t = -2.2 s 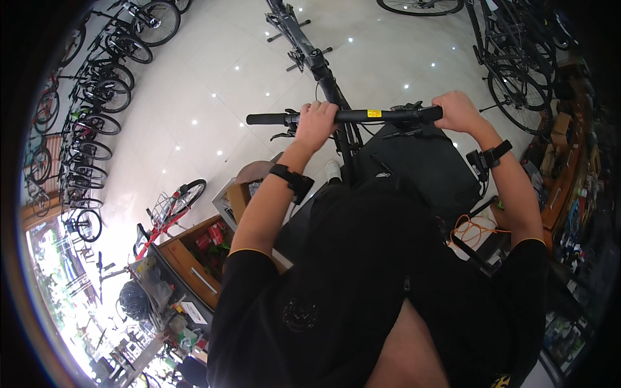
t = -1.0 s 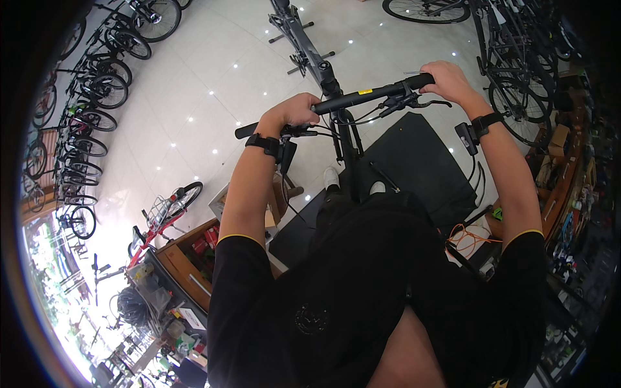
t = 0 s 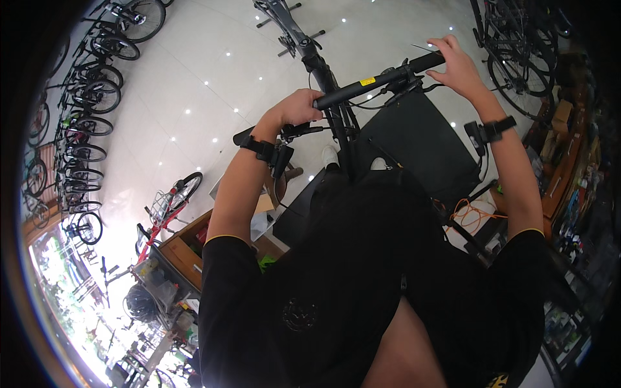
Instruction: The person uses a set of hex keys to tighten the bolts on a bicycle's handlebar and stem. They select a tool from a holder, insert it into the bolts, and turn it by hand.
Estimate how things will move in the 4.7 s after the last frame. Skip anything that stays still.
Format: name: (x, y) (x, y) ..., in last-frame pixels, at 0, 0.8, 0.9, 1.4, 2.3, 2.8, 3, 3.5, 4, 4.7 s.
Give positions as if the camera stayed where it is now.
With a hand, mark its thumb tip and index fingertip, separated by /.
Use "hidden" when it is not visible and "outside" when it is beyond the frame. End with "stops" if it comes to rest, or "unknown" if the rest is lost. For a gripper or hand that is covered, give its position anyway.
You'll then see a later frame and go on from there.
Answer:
black bicycle handlebar with yellow sticker: (340, 96) (334, 102) (337, 106) (347, 111) (324, 87) (312, 69) (310, 68) (316, 70) (309, 62) (315, 69)
silver L-shaped hex key: (423, 48) (348, 148) (350, 152) (364, 157) (393, 166) (402, 144) (406, 141) (408, 144) (397, 136) (389, 137)
left hand: (319, 115)/(322, 108) (321, 121)/(321, 117) (324, 123)/(324, 119) (335, 123)/(335, 118) (308, 107)/(309, 103) (290, 92)/(288, 90) (292, 91)/(290, 89) (295, 83)/(295, 71) (306, 75)/(289, 67) (303, 84)/(319, 54)
right hand: (432, 67)/(433, 50) (353, 150)/(353, 147) (358, 156)/(358, 155) (354, 160)/(353, 159) (397, 168)/(399, 166) (407, 149)/(411, 147) (412, 146)/(415, 144) (412, 149)/(416, 148) (402, 141)/(408, 141) (393, 143)/(396, 143)

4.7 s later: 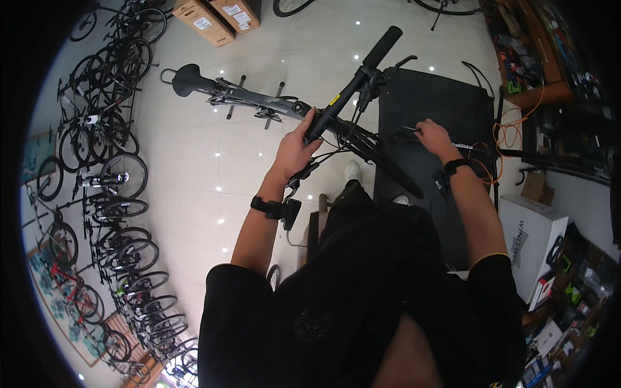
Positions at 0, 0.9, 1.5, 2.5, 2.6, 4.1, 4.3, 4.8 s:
black bicycle handlebar with yellow sticker: (319, 123) (324, 107) hidden (301, 105) (300, 110) (323, 118) stops
silver L-shaped hex key: (410, 129) (451, 278) (455, 343) hidden hidden (336, 115) stops
left hand: (320, 142)/(312, 109) (311, 129)/(308, 102) unknown
right hand: (417, 132)/(419, 129) (419, 169)/(421, 171) (450, 342)/(445, 342) (430, 351)/(428, 356) (446, 337)/(446, 340) (336, 119)/(339, 116) stops

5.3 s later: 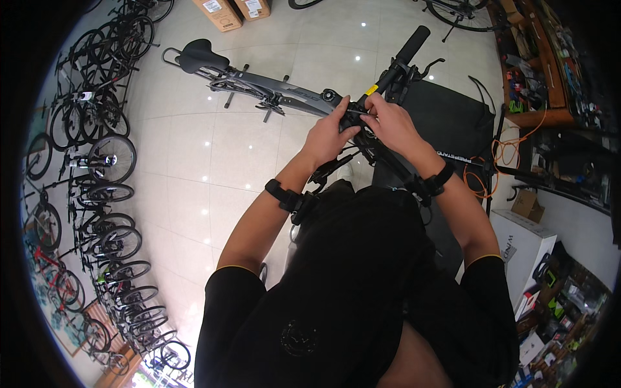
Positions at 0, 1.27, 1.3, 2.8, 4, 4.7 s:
silver L-shaped hex key: (362, 113) (369, 114) (373, 113) (388, 140) (396, 140) (389, 141)
right hand: (365, 116)/(371, 107) (369, 113)/(380, 113) (373, 115)/(384, 114) (374, 138)/(383, 143) (375, 131)/(385, 136) (372, 131)/(381, 138)

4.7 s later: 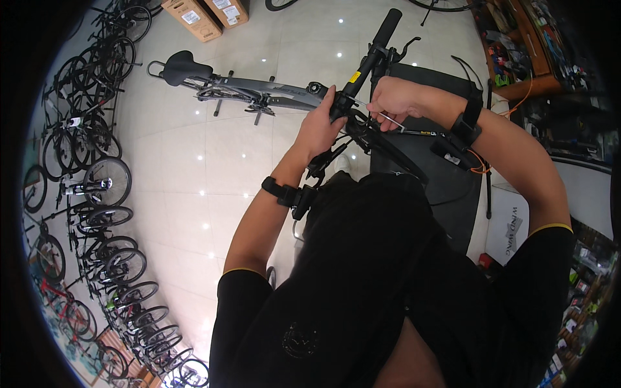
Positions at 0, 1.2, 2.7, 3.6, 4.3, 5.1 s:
silver L-shaped hex key: (384, 116) (377, 118) (373, 130) (374, 138) (369, 135) (349, 121)
right hand: (366, 109)/(376, 115) (366, 110)/(376, 114) (365, 126)/(373, 137) (356, 125)/(360, 134) (348, 124)/(354, 129) (358, 125)/(359, 128)

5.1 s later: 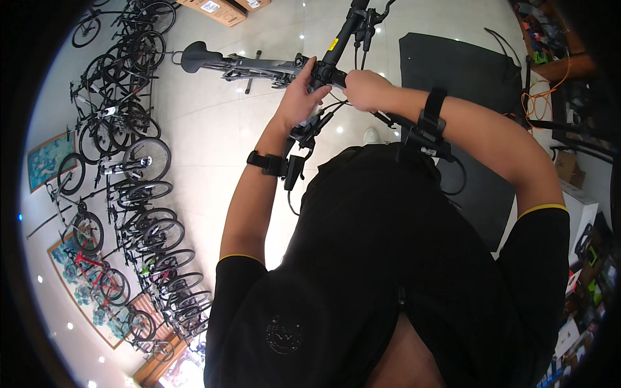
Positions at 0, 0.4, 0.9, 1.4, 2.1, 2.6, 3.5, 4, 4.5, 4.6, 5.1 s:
black bicycle handlebar with yellow sticker: (321, 73) (329, 71) stops
silver L-shaped hex key: (343, 90) (356, 94) (354, 93) (361, 94) (356, 96) (359, 95) (357, 95) (359, 91) (355, 91) (354, 93) (359, 96)
right hand: (353, 93)/(356, 97) (352, 94)/(350, 101) (362, 107)/(362, 113) (366, 103)/(372, 109) (359, 98)/(360, 115) (362, 104)/(368, 111) (360, 101)/(369, 110) (366, 96)/(373, 100) (363, 102)/(374, 101) (359, 101)/(368, 109) (359, 95)/(367, 113)

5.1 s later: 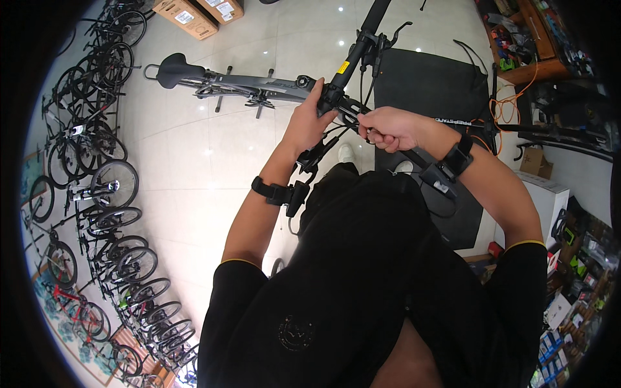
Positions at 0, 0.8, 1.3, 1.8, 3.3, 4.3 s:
silver L-shaped hex key: (360, 119) (365, 105) stops
right hand: (360, 119)/(368, 136) (378, 112)/(386, 118) (376, 115)/(385, 116) (367, 111)/(377, 116) (369, 107)/(377, 120) (372, 110)/(382, 114)

